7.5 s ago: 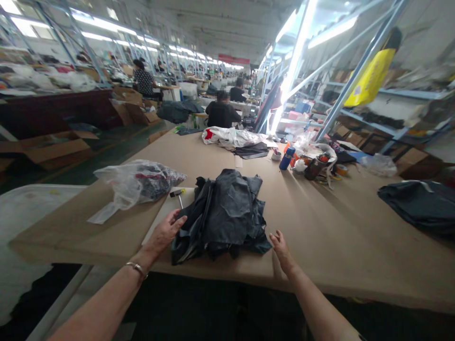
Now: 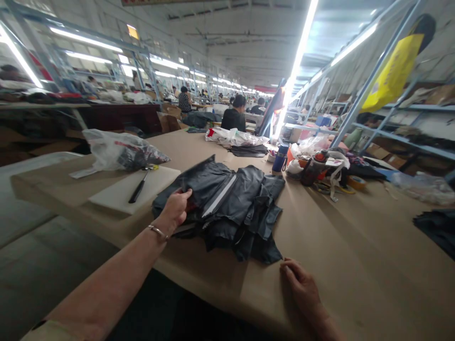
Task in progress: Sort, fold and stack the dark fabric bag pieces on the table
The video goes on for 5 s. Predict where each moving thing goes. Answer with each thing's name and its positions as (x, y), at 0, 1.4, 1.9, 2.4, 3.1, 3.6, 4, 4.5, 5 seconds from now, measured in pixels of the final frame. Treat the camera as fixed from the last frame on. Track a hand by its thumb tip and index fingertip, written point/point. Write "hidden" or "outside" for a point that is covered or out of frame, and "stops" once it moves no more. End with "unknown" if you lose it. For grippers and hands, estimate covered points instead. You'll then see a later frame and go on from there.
dark fabric bag piece with zipper: (203, 189) (180, 238) (246, 268) (301, 264) (353, 284) (386, 307) (402, 302) stops
dark fabric bag piece with zipper: (238, 204) (238, 204) (238, 204) (238, 204) (238, 204) (244, 201) (249, 193) (256, 212) (259, 217)
right hand: (285, 267)/(280, 266) (205, 242)/(198, 222) (269, 246)/(249, 264) (315, 262)/(326, 275) (321, 223)/(304, 231) (379, 256)/(376, 244) (286, 242)/(279, 234) (252, 228)/(261, 205) (283, 193)/(280, 191)

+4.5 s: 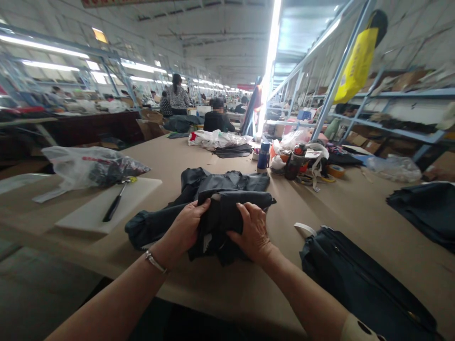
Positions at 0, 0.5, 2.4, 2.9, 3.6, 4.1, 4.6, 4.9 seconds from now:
dark fabric bag piece with zipper: (231, 216) (234, 220) hidden (372, 303) (297, 280) (357, 290) (361, 286) (361, 286)
dark fabric bag piece with zipper: hidden hidden (217, 195) (217, 195) (217, 195) (202, 209) (180, 216) (155, 224)
left hand: (215, 202)/(219, 200) (214, 210)/(217, 211) unknown
right hand: (229, 232)/(236, 208) (259, 193)/(256, 191) unknown

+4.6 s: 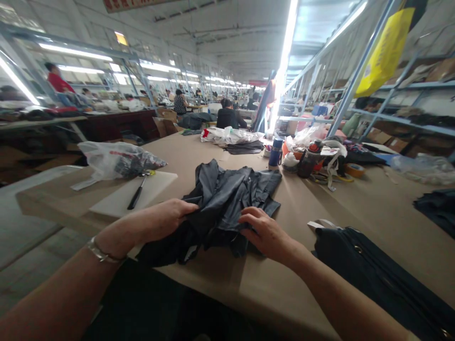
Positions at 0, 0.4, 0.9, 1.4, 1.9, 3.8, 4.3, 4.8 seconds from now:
dark fabric bag piece with zipper: (197, 207) (176, 212) (201, 204) (224, 197) (262, 250) (286, 282) (324, 270) (362, 286)
right hand: (242, 231)/(236, 224) (219, 225)/(213, 218) (192, 255)/(194, 216) (253, 203)/(249, 205) (265, 234)/(257, 239) (315, 236)/(298, 234) (331, 236)/(328, 237) (353, 245)/(351, 237)

